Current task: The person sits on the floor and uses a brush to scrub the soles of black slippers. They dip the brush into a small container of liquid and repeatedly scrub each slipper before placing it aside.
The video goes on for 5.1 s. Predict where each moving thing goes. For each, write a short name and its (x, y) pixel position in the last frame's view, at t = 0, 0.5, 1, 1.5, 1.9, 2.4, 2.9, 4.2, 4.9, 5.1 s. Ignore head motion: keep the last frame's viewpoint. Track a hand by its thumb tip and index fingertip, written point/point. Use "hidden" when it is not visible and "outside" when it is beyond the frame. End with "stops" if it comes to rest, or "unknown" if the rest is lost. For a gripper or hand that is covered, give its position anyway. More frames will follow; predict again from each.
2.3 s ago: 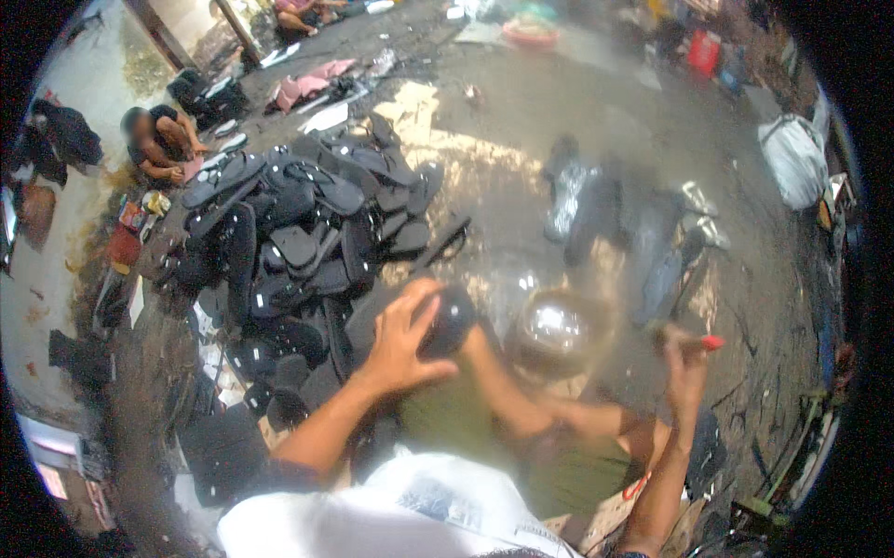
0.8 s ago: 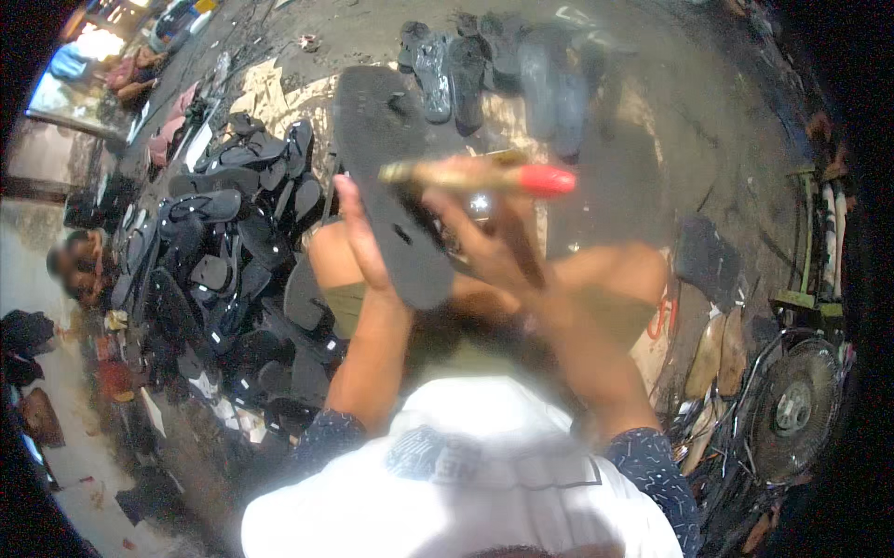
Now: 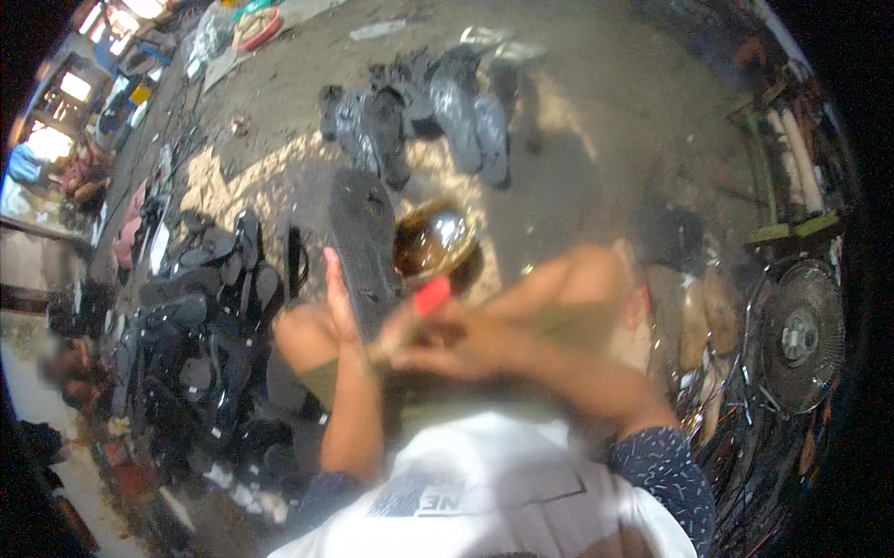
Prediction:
wooden brush with red tip: (409, 318) (596, 232) (582, 193) (429, 226) (508, 202) (406, 224) (508, 199) (658, 254) (668, 236) (590, 185)
black slipper: (365, 251) (448, 94) hidden hidden hidden hidden hidden hidden hidden hidden
black slipper: hidden hidden (179, 318) (190, 303) (321, 336) (382, 338) (399, 360) hidden hidden hidden
left hand: (337, 249)/(383, 233) (411, 75)/(424, 90) (152, 305)/(150, 311) (168, 286)/(166, 276) (346, 361)/(301, 316) (324, 340)/(359, 304) (342, 378)/(396, 336) (434, 185)/(456, 181) (237, 270)/(244, 251) (259, 282)/(270, 261)
right hand: (403, 348)/(391, 330) (558, 249)/(565, 233) (570, 196)/(573, 207) (434, 236)/(437, 224) (508, 205)/(507, 195) (378, 275)/(376, 247) (469, 209)/(464, 205) (622, 259)/(626, 238) (653, 236)/(647, 240) (566, 196)/(564, 194)

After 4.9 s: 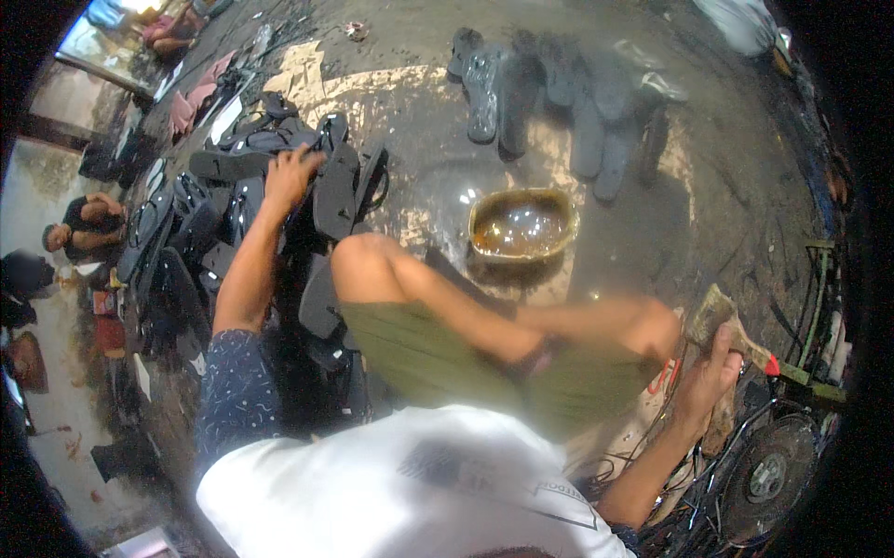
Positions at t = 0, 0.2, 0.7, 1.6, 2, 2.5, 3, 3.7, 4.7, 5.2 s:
wooden brush with red tip: (733, 335) (698, 256) (540, 197) (513, 194) (588, 196) (519, 246) (485, 296) (656, 266) (654, 219) (489, 233)
black slipper: (335, 190) (347, 195) (343, 261) (459, 328) (454, 353) (434, 234) (445, 208) (438, 98) stops
black slipper: (372, 181) (372, 181) (372, 181) (372, 181) (372, 181) (372, 181) (372, 181) (378, 187) (397, 291) (430, 318)
left hand: (308, 170)/(323, 153) (328, 191)/(348, 174) (309, 262)/(300, 224) (383, 266)/(433, 253) (393, 320)/(469, 288) (374, 226)/(442, 207) (405, 200)/(463, 198) (380, 165)/(359, 148) (388, 266)/(391, 227) (372, 283)/(414, 256)
right hand: (723, 328)/(715, 328) (676, 255)/(670, 249) (533, 217)/(535, 200) (465, 243)/(473, 209) (548, 221)/(552, 193) (468, 292)/(474, 263) (458, 321)/(454, 294) (632, 260)/(632, 251) (611, 212)/(602, 209) (453, 270)/(461, 243)

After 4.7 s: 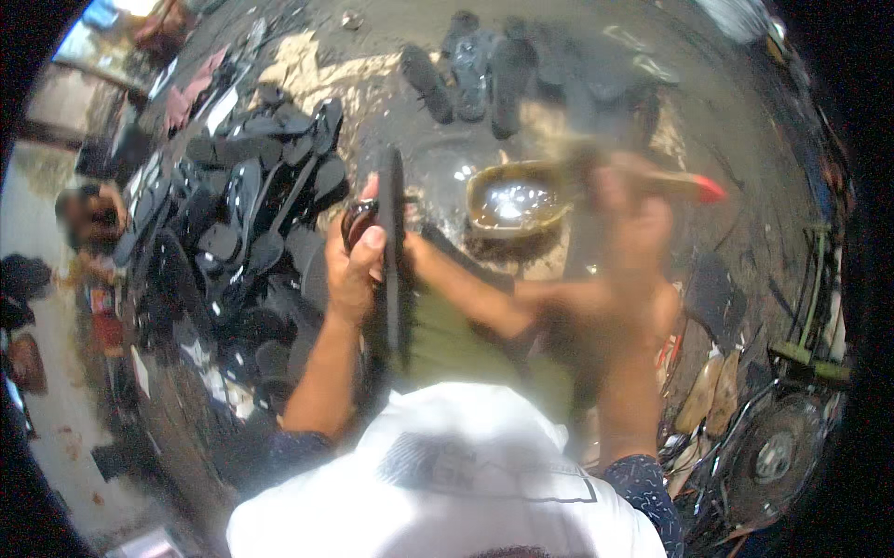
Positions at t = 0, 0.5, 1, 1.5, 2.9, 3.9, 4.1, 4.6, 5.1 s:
wooden brush with red tip: (643, 179) (479, 192) (525, 175) (606, 197) (686, 275) (546, 178) (525, 187) (641, 182) (495, 247)
black slipper: (390, 258) (422, 284) (425, 320) (413, 256) (507, 56) (513, 79) stops
black slipper: hidden hidden hidden hidden hidden (171, 250) (331, 256) (395, 256) (446, 277)
left hand: (380, 231)/(384, 197) (365, 249)/(407, 222) (380, 293)/(436, 270) (379, 252)/(430, 240) (463, 42)/(507, 55) (169, 273)/(166, 269) (290, 263)/(284, 247) (367, 245)/(387, 219) (383, 248)/(433, 222)
right hand: (599, 172)/(591, 172) (445, 230)/(452, 202) (504, 193)/(516, 181) (608, 202)/(614, 194) (648, 272)/(658, 257) (546, 192)/(552, 185) (521, 196)/(528, 184) (595, 179)/(589, 178) (457, 263)/(457, 236)

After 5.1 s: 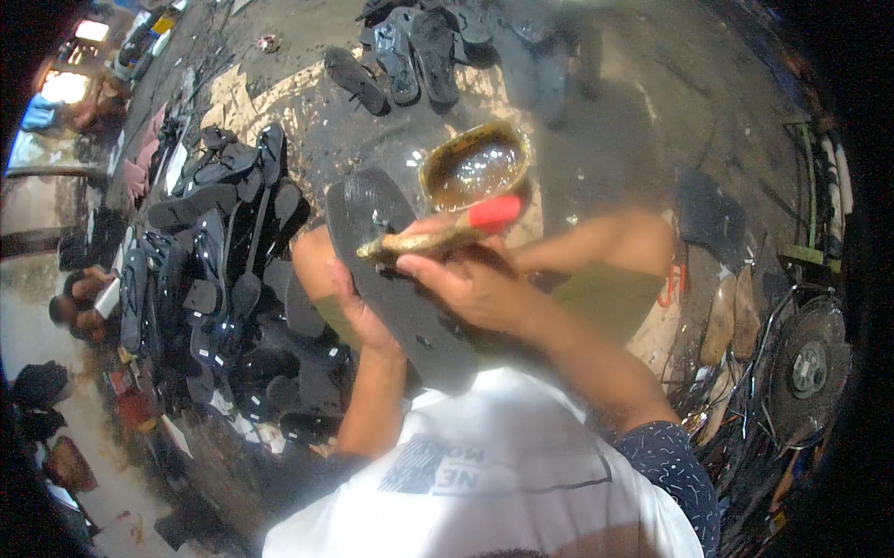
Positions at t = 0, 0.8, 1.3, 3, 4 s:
wooden brush with red tip: (440, 233) (465, 205) (492, 235) (469, 111) (760, 268)
black slipper: (400, 279) (385, 216) (356, 181) (447, 199) (592, 69)
left hand: (327, 269)/(371, 227) (336, 236)/(372, 204) (318, 201)/(360, 164) (393, 172)/(437, 148) (582, 43)/(593, 56)
right hand: (406, 261)/(396, 234) (425, 244)/(421, 222) (477, 236)/(453, 216) (446, 170)/(441, 138) (739, 272)/(743, 253)

